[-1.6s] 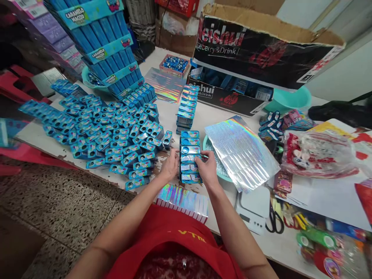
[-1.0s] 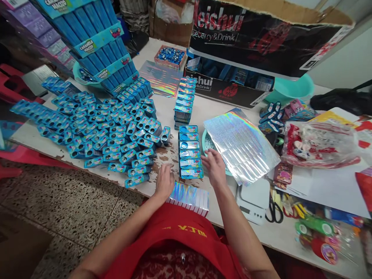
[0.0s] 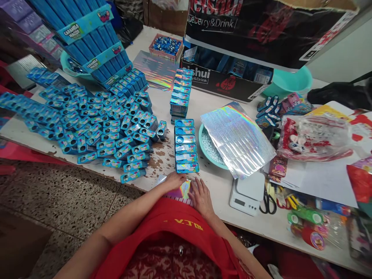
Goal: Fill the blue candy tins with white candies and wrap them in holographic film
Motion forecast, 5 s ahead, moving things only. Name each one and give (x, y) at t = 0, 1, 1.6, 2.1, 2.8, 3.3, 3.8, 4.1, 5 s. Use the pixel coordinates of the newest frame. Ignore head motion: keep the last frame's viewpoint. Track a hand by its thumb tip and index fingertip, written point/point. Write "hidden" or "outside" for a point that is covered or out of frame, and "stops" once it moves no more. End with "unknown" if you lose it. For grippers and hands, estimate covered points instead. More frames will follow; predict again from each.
holographic sticker strip: hidden hidden (199, 193) (184, 157) (182, 139) stops
left hand: (184, 178)/(185, 180) (187, 180)/(186, 183) (187, 191)/(193, 186) (180, 157)/(181, 160) (173, 141)/(174, 141) (168, 167)/(170, 167) (180, 186)/(180, 182) (185, 188)/(183, 186) (185, 182)/(183, 186)
right hand: (190, 192)/(190, 182) (193, 192)/(189, 182) (205, 192)/(206, 196) (188, 154)/(189, 155) (188, 138)/(193, 136) (204, 145)/(203, 146) (189, 189)/(188, 182) (188, 194)/(190, 186) (190, 189)/(188, 183)

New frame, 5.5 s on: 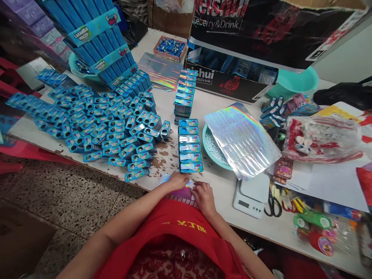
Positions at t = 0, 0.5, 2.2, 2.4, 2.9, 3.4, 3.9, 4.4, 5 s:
holographic sticker strip: hidden (196, 189) (185, 133) (185, 131) stops
left hand: (188, 178)/(187, 182) (193, 194)/(198, 182) (175, 137)/(177, 134) (172, 147)/(178, 135) (180, 187)/(181, 179) (183, 191)/(180, 188) (183, 182)/(184, 185) (186, 183)/(187, 183) (186, 179)/(184, 184)
right hand: (194, 190)/(192, 191) (203, 192)/(205, 196) (190, 128)/(198, 126) (191, 127)/(199, 125) (193, 188)/(196, 184) (187, 197)/(189, 190) (190, 190)/(188, 183) (190, 185)/(190, 185) (192, 189)/(188, 181)

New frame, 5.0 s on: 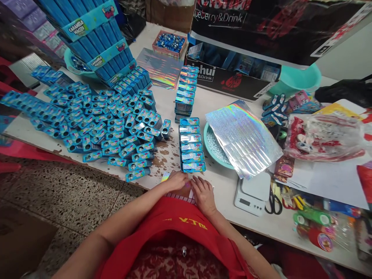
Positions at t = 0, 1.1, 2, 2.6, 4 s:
holographic sticker strip: hidden (196, 188) (183, 120) (186, 122) hidden
left hand: (187, 179)/(186, 183) (186, 187)/(189, 177) (178, 119)/(178, 117) (178, 125)/(177, 121) (159, 93)/(162, 94)
right hand: (194, 188)/(189, 180) (202, 190)/(203, 194) (189, 118)/(190, 120) (191, 119)/(197, 115) (216, 92)/(207, 91)

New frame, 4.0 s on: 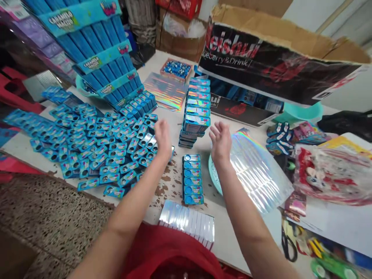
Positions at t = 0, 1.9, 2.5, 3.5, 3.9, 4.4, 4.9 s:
small holographic sticker sheet: (187, 222) (183, 229) (184, 231) (183, 228) (184, 228) (182, 226) (182, 231)
left hand: (167, 127)/(169, 125) (182, 213)/(183, 216) (181, 214)/(183, 218) (180, 211)/(182, 214) stops
right hand: (225, 130)/(215, 125) (181, 217)/(183, 217) (186, 220)/(187, 215) (189, 231)/(184, 222) (190, 229)/(190, 231) (188, 226)/(186, 212) (189, 222)/(189, 212)

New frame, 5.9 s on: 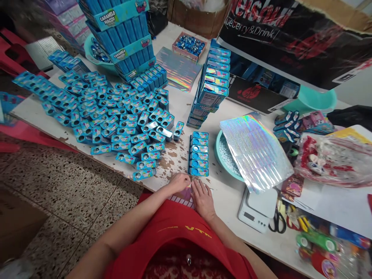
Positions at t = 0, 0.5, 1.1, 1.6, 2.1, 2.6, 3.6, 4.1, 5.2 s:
holographic sticker strip: hidden (191, 188) (196, 180) (195, 171) (195, 171) (197, 171) (197, 171) (197, 171) hidden
holographic sticker strip: hidden hidden hidden hidden hidden hidden hidden (188, 190) (195, 163)
left hand: (189, 181)/(190, 184) (188, 180)/(189, 183) (194, 183)/(195, 187) (189, 169)/(193, 168) (191, 171)/(191, 168) (185, 182)/(187, 180) (185, 179)/(184, 183) (185, 176)/(184, 180) (187, 164)/(189, 163)
right hand: (193, 192)/(189, 182) (194, 193)/(193, 193) (202, 182)/(202, 183) (202, 169)/(201, 171) (202, 169)/(206, 171) (206, 170)/(209, 170) (189, 190)/(184, 184) (190, 190)/(192, 194) (201, 161)/(206, 161)

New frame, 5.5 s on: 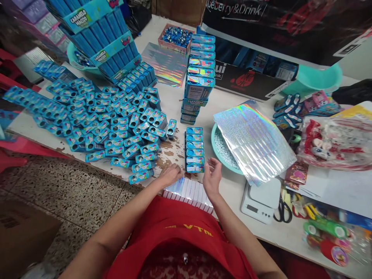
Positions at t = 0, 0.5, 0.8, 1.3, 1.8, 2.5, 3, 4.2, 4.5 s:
holographic sticker strip: hidden hidden hidden (181, 182) (191, 153) (192, 153) (192, 152) (192, 152) hidden
holographic sticker strip: hidden hidden hidden hidden hidden hidden hidden (178, 181) (188, 161)
left hand: (182, 175)/(179, 175) (177, 179)/(177, 182) (177, 177)/(179, 180) (181, 172)/(184, 173) (186, 152)/(189, 151) (185, 155)/(184, 155) (177, 183)/(175, 183) (178, 172)/(181, 171) (184, 159)/(185, 158)
right hand: (207, 163)/(210, 160) (182, 185)/(181, 178) (184, 188)/(180, 180) (187, 182)/(187, 184) (195, 152)/(196, 152) (199, 152)/(201, 151) (196, 159)/(197, 154) (183, 181)/(185, 183) (193, 158)/(194, 160)

